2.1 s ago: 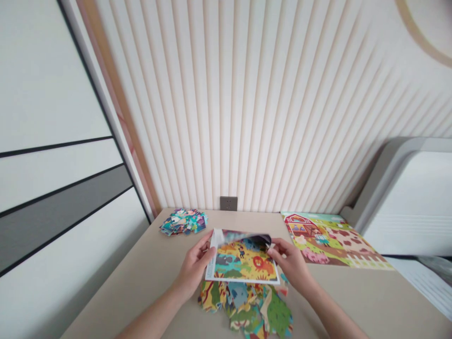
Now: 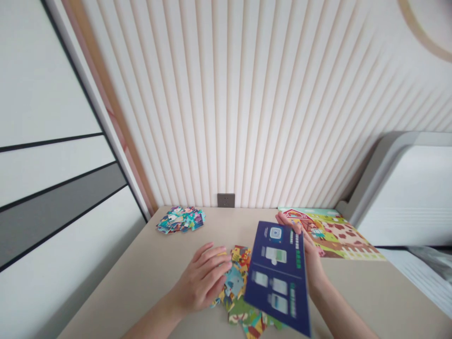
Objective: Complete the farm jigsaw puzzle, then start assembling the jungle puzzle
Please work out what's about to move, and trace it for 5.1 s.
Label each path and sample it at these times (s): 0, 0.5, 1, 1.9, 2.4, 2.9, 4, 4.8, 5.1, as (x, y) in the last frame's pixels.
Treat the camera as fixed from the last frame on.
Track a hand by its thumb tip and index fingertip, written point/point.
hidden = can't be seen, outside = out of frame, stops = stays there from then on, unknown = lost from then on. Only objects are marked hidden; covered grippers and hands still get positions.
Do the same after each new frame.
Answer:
jungle puzzle reference card: (278, 274) (327, 278) (322, 288) (249, 243) (241, 232) (246, 206) stops
green treetop puzzle piece: (277, 311) (277, 311) (277, 311) (277, 311) (277, 311) (277, 311) (272, 325) (277, 319) (277, 312)
left hand: (219, 274)/(232, 266) (220, 275)/(235, 272) (221, 276)/(235, 276) (222, 257)/(226, 253) (217, 248)/(218, 248) (218, 259)/(225, 258) (232, 301)/(241, 265) (213, 277)/(230, 261) (195, 265)/(218, 260)
right hand: (296, 231)/(289, 236) (281, 241)/(274, 249) (277, 243)/(262, 247) (279, 232)/(280, 220) (266, 243)/(262, 242) (261, 210)/(262, 213) (251, 299)/(246, 269) (264, 305)/(254, 269) (278, 290)/(262, 270)

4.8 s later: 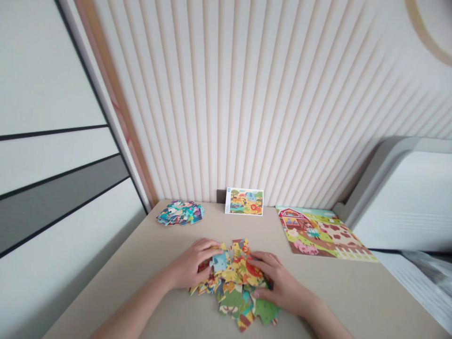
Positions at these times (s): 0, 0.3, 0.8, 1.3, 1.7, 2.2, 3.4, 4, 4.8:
green treetop puzzle piece: (267, 310) (268, 304) (268, 303) (268, 303) (268, 303) (268, 303) (278, 248) (277, 253) (273, 248)
left hand: (209, 269)/(225, 255) (192, 257)/(215, 253) (204, 252)/(216, 249) (221, 290)/(233, 264) (214, 286)/(230, 279) (228, 328)/(246, 279) (223, 296)/(232, 280) (223, 296)/(233, 280) (219, 277)/(230, 269)
right hand: (256, 296)/(248, 263) (270, 283)/(256, 265) (270, 267)/(262, 255) (272, 274)/(265, 255) (274, 271)/(267, 258) (258, 267)/(253, 252) (285, 244)/(282, 232) (275, 257)/(271, 244) (278, 255)/(268, 241)

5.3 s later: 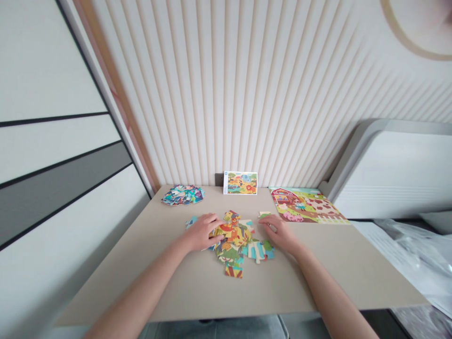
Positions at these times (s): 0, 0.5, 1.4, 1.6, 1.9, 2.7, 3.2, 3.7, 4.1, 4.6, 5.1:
pile of jungle puzzle pieces: (232, 241) (229, 241) (224, 243) (224, 242) (226, 242) (225, 240) (220, 237) (218, 234) (217, 239) stops
orange and yellow puzzle piece: hidden hidden (229, 235) (229, 235) (231, 234) (260, 228) (285, 268) (282, 271) (279, 273) stops
blue, cream and green puzzle piece: (265, 250) (265, 250) (265, 250) (265, 250) (265, 250) (265, 250) (265, 250) (265, 250) (252, 246) (248, 236) (250, 243)
yellow orange-striped puzzle piece: hidden hidden hidden hidden hidden (234, 236) (234, 236) (234, 236) (234, 236) (229, 236) (224, 236)
left hand: (222, 236)/(227, 225) (210, 233)/(217, 223) (213, 240)/(218, 227) (214, 240)/(220, 228) (215, 241)/(220, 227) (214, 242)/(219, 228) (247, 280)/(258, 253) (245, 278)/(251, 258) (229, 250)/(235, 232) (226, 247)/(225, 244) (216, 242)/(222, 232)
right hand: (266, 225)/(258, 224) (266, 226)/(261, 225) (242, 240)/(236, 227) (238, 247)/(233, 233) (240, 244)/(233, 228) (268, 240)/(264, 222) (283, 278)/(282, 258) unknown

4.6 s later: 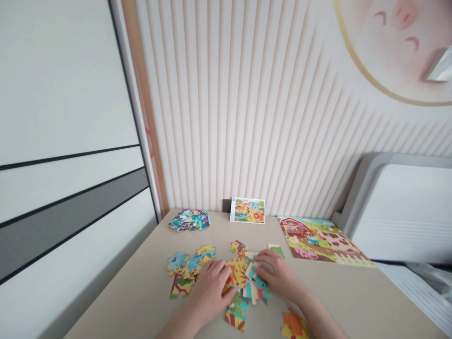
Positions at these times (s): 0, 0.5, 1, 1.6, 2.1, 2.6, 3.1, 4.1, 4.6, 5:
pile of jungle puzzle pieces: (226, 274) (227, 275) (226, 276) (221, 278) (219, 276) (219, 277) (219, 277) (217, 280) stops
blue, cream and green puzzle piece: (257, 275) (261, 287) (262, 285) (263, 290) (263, 289) (262, 289) (261, 288) (254, 286) (254, 288) (255, 295)
yellow orange-striped puzzle piece: (238, 273) (233, 272) (236, 275) (240, 292) (242, 299) (241, 301) (240, 300) (235, 297) stops
left hand: (233, 287)/(231, 283) (222, 279)/(229, 268) (229, 287)/(235, 273) (238, 305)/(243, 276) (241, 318)/(247, 283) (238, 314)/(248, 284) (238, 319)/(244, 286) (219, 318)/(229, 303) (216, 311)/(224, 288) (221, 320)/(229, 296)
right hand: (258, 270)/(253, 265) (261, 276)/(253, 276) (260, 302)/(252, 276) (264, 303)/(256, 276) (263, 302)/(257, 276) (262, 301)/(257, 276) (262, 300)/(257, 275) (262, 295)/(256, 274) (262, 296)/(255, 275) (260, 303)/(251, 278)

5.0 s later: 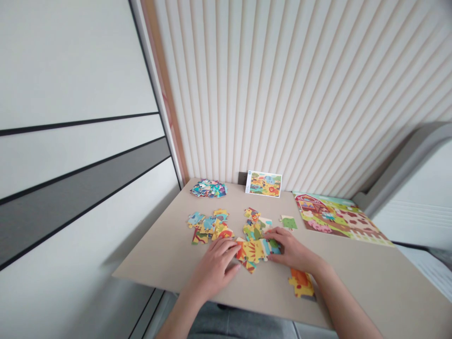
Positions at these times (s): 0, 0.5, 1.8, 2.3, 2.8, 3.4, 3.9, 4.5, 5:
pile of jungle puzzle pieces: (232, 236) (231, 234) (226, 231) stops
teal and brown puzzle piece: hidden hidden (243, 260) (244, 267) (240, 272) stops
blue, cream and green puzzle piece: (273, 248) (262, 249) (271, 243) (271, 242) (272, 244) (282, 239) (260, 249) (263, 251) (249, 233)
yellow orange-striped puzzle piece: (251, 250) (245, 255) (229, 239) stops
left hand: (237, 264)/(244, 249) (241, 270)/(244, 243) (241, 272)/(247, 268) (232, 280)/(236, 262) (235, 281)/(240, 272) (233, 287)/(237, 274) (233, 285)/(238, 272) stops
right hand: (270, 258)/(263, 239) (264, 260)/(255, 240) (271, 252)/(265, 236) (271, 252)/(264, 236) (272, 254)/(264, 237) (282, 249)/(273, 231) (259, 265)/(254, 236) (269, 263)/(255, 241) (254, 244)/(245, 224)

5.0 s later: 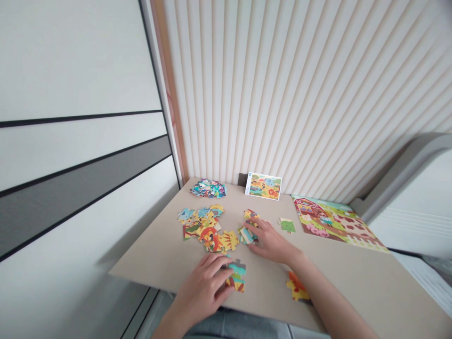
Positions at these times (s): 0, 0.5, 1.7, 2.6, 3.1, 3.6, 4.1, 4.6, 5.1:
blue, cream and green puzzle piece: (248, 235) (252, 241) (268, 234) (262, 242) (271, 242) (264, 231) (266, 249) (266, 241) (266, 232)
left hand: (229, 285)/(236, 275) (229, 286)/(236, 275) (212, 252)/(212, 229) (226, 256)/(231, 242) (226, 257)/(231, 241) (226, 257)/(232, 242) (224, 252)/(228, 238) (206, 239)/(208, 235) (196, 236)/(200, 234)
right hand: (252, 246)/(244, 226) (253, 250)/(243, 231) (266, 242)/(259, 220) (259, 255)/(255, 227) (271, 253)/(263, 231) (262, 236)/(261, 222) (265, 255)/(261, 235) (265, 250)/(260, 231) (264, 239)/(263, 224)

